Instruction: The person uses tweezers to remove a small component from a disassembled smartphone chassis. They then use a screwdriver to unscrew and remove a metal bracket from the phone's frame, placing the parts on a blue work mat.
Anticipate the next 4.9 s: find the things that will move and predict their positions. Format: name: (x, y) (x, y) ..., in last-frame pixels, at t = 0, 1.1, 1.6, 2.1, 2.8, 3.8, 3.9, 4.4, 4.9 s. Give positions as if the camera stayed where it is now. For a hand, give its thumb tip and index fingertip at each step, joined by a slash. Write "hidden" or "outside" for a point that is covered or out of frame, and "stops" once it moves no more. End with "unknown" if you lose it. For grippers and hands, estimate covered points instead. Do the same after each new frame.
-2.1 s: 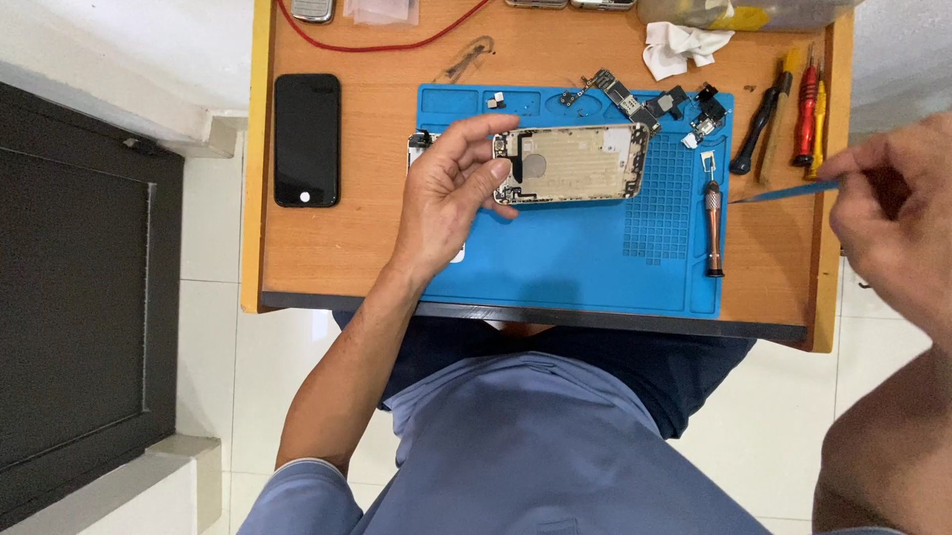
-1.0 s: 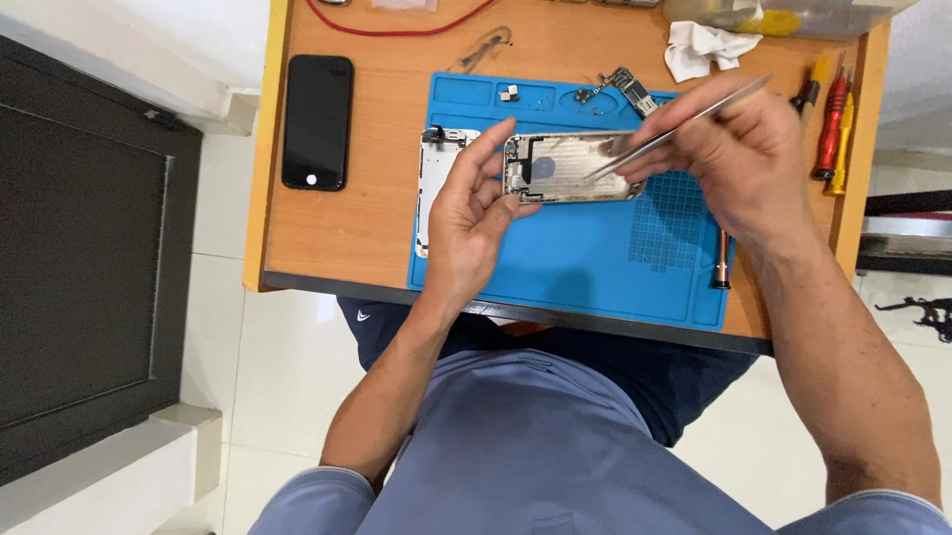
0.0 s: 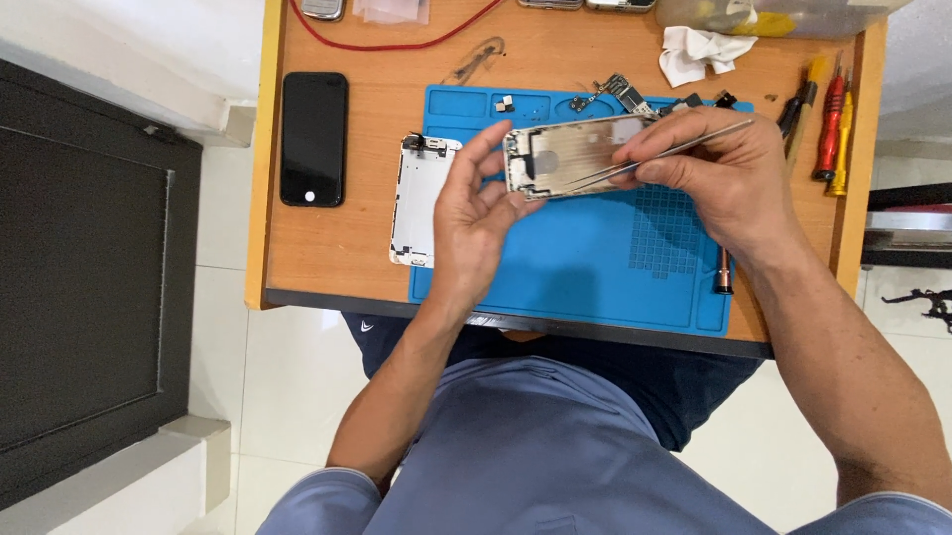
open phone chassis: (577, 158) (589, 174) (593, 177) (594, 181) (584, 170) stops
metal tweezers: (652, 159) (626, 168) (667, 148) (668, 169) (805, 97) (779, 109) stops
left hand: (524, 198)/(506, 128) (537, 208)/(530, 141) (537, 203)/(526, 146) (526, 198)/(519, 145) (519, 191)/(501, 141) stops
right hand: (633, 169)/(634, 155) (600, 175)/(597, 172) (636, 155)/(639, 144) (631, 180)/(635, 171) (748, 101)/(754, 108) (722, 120)/(720, 122) (719, 118)/(720, 125) (712, 118)/(714, 126) (715, 120)/(725, 126)

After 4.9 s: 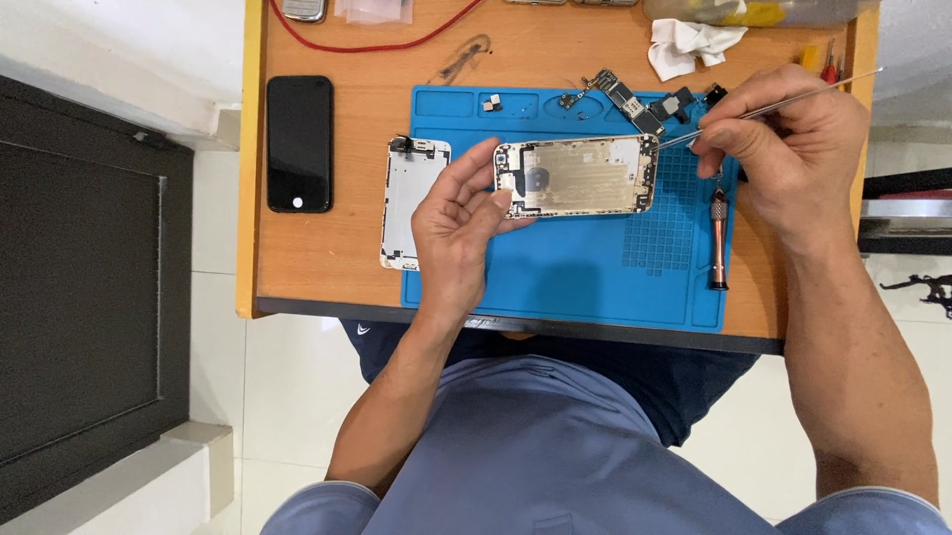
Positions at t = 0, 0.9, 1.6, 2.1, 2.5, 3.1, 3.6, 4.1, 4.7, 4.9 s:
open phone chassis: (576, 177) (575, 179) (576, 177) (580, 180) (561, 172) (557, 167) (556, 169) stops
metal tweezers: (766, 108) (753, 118) (758, 116) (758, 116) (743, 119) (701, 148) (678, 153) (679, 150) (683, 162) (685, 162)
left hand: (505, 196)/(492, 145) (506, 195)/(492, 143) (506, 194)/(497, 146) (508, 194)/(496, 147) (502, 192)/(485, 131) (506, 199)/(481, 110) (501, 203)/(492, 130) (503, 206)/(497, 148) (509, 214)/(499, 139) (520, 217)/(497, 141)
right hand: (703, 117)/(713, 123) (688, 128)/(695, 137) (692, 127)/(698, 140) (705, 126)/(710, 135) (690, 132)/(694, 141) (656, 168)/(656, 178) (631, 175)/(638, 189) (628, 177)/(641, 195) (630, 190)/(635, 191) (634, 179)/(640, 183)

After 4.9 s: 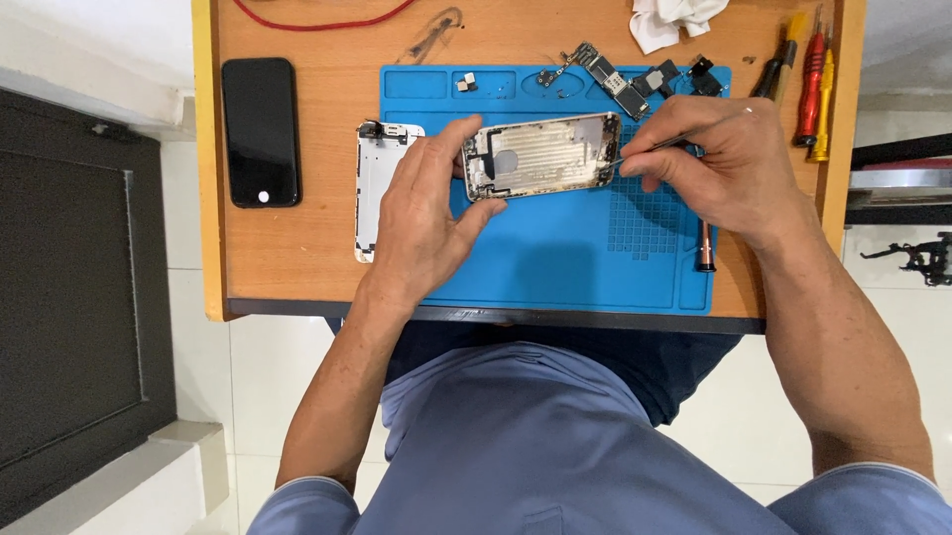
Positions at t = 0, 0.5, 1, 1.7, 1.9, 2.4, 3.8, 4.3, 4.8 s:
metal tweezers: (672, 140) (660, 168) (657, 170) (656, 163) (633, 179) (610, 192) (578, 210) (574, 206) (672, 165)
left hand: (501, 203)/(473, 121) (503, 200)/(477, 115) (504, 201)/(477, 117) (507, 203)/(480, 121) (508, 202)/(479, 120) (510, 201)/(481, 120) (519, 203)/(489, 123) stops
right hand: (620, 159)/(626, 163) (610, 193)/(616, 181) (605, 192)/(611, 185) (604, 179)/(611, 182) (596, 196)/(602, 185) (582, 207)/(589, 196) (562, 217)/(568, 204) (560, 214)/(569, 201) (620, 165)/(626, 152)

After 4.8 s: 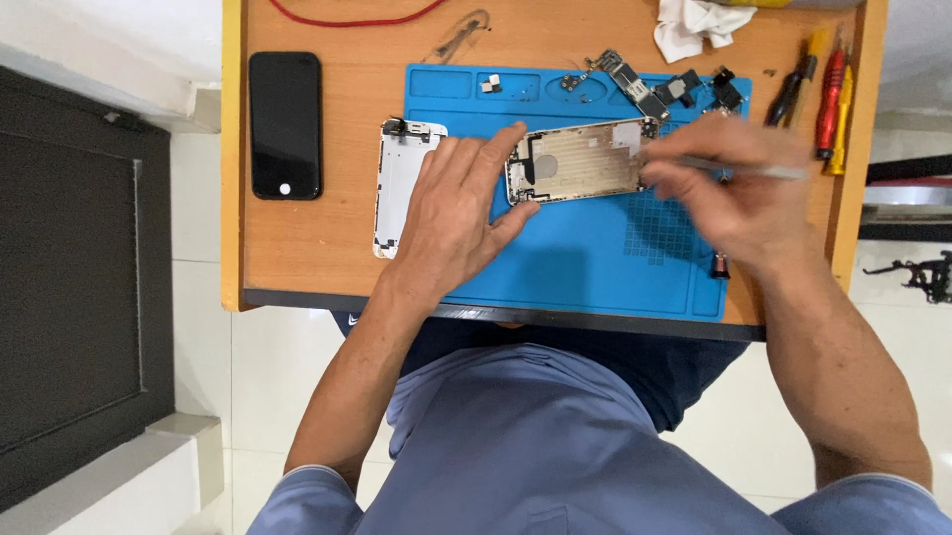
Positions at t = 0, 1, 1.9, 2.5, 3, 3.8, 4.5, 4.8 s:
open phone chassis: (579, 162) (572, 183) stops
metal tweezers: (721, 165) hidden hidden (744, 341) (682, 332) stops
white phone screen assembly: (400, 187) (415, 191) (407, 190) (417, 212) (418, 226) (424, 228) (477, 191) (461, 191)
left hand: (535, 206)/(520, 128) (451, 213)/(391, 166) (410, 192)/(381, 136) (431, 230)/(391, 205) (427, 239)/(388, 225) (432, 240)/(393, 226) (410, 238)/(374, 171) (428, 200)/(430, 193)
right hand: (641, 169)/(649, 157) (787, 220)/(780, 215) (775, 222)/(765, 208) (807, 257)/(779, 214) (801, 239)/(780, 208) (691, 261)/(697, 239) (530, 181)/(520, 182) (523, 192)/(518, 167)

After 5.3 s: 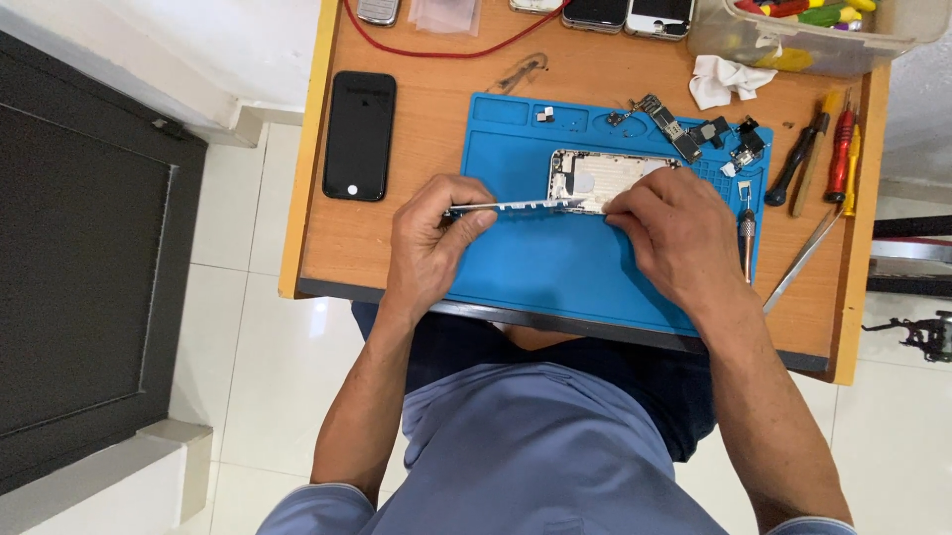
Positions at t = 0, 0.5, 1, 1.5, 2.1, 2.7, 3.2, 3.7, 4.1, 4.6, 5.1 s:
white phone screen assembly: (515, 207) (521, 228) (529, 231) (529, 230) (525, 228) (519, 227) (519, 227) (511, 224) (514, 224) stops
copper precision screwdriver: (745, 244) (746, 242) (747, 241) (762, 243) (571, 223) (541, 215) (536, 216) (511, 223) (505, 221) stops
left hand: (491, 205)/(493, 208) (508, 228)/(501, 220) (519, 233)/(520, 222) (522, 232)/(521, 223) (512, 230)/(518, 221) stops
right hand: (612, 208)/(615, 212) (690, 228)/(698, 223) (743, 271)/(770, 291) (776, 276)/(794, 274) (597, 211)/(595, 201) (558, 212)/(564, 196) (557, 213)/(560, 196) (520, 213)/(552, 209) (500, 204)/(589, 196) (537, 195)/(562, 203) (526, 201)/(524, 188)

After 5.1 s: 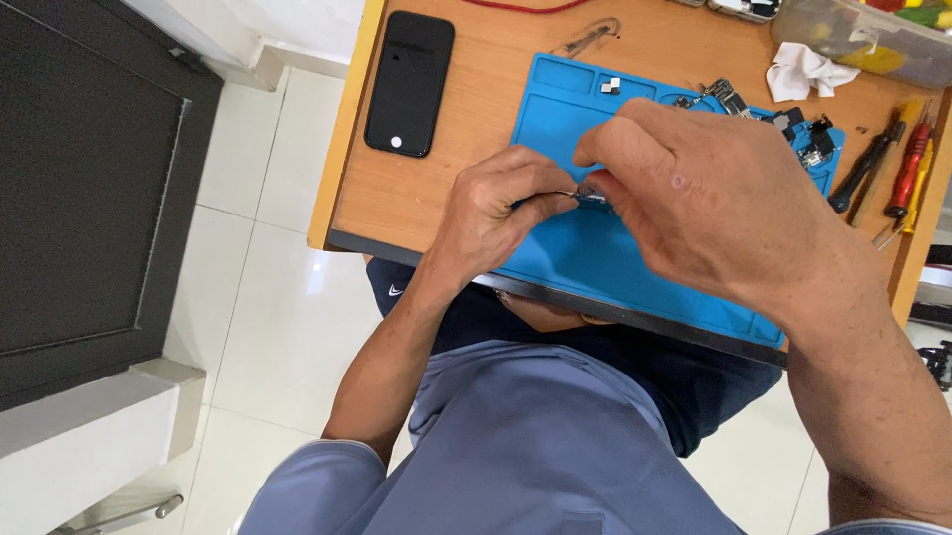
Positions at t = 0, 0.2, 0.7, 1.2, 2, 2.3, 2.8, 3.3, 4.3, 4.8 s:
white phone screen assembly: (580, 196) (580, 197) hidden hidden (582, 194) (569, 192) (560, 190) (580, 191) (592, 196) (573, 198)
copper precision screwdriver: (589, 189) (593, 184) (602, 173) (598, 175) (590, 178) (606, 168) (614, 166) (591, 182) (654, 151) (667, 111)
left hand: (573, 199)/(576, 192) (572, 201)/(579, 184) (573, 197)/(574, 192) (571, 196)/(573, 190) (573, 194)/(576, 189) (574, 196)/(581, 186) (573, 193)/(575, 189) (574, 194)/(578, 186) (574, 195)/(577, 188) (568, 182)/(555, 164)
right hand: (601, 174)/(602, 160) (581, 155)/(620, 154) (558, 187)/(605, 135) (558, 188)/(602, 139) (606, 158)/(594, 123) (581, 179)/(594, 125) (578, 174)/(589, 112) (592, 154)/(588, 107) (664, 146)/(642, 77) (678, 96)/(676, 50)

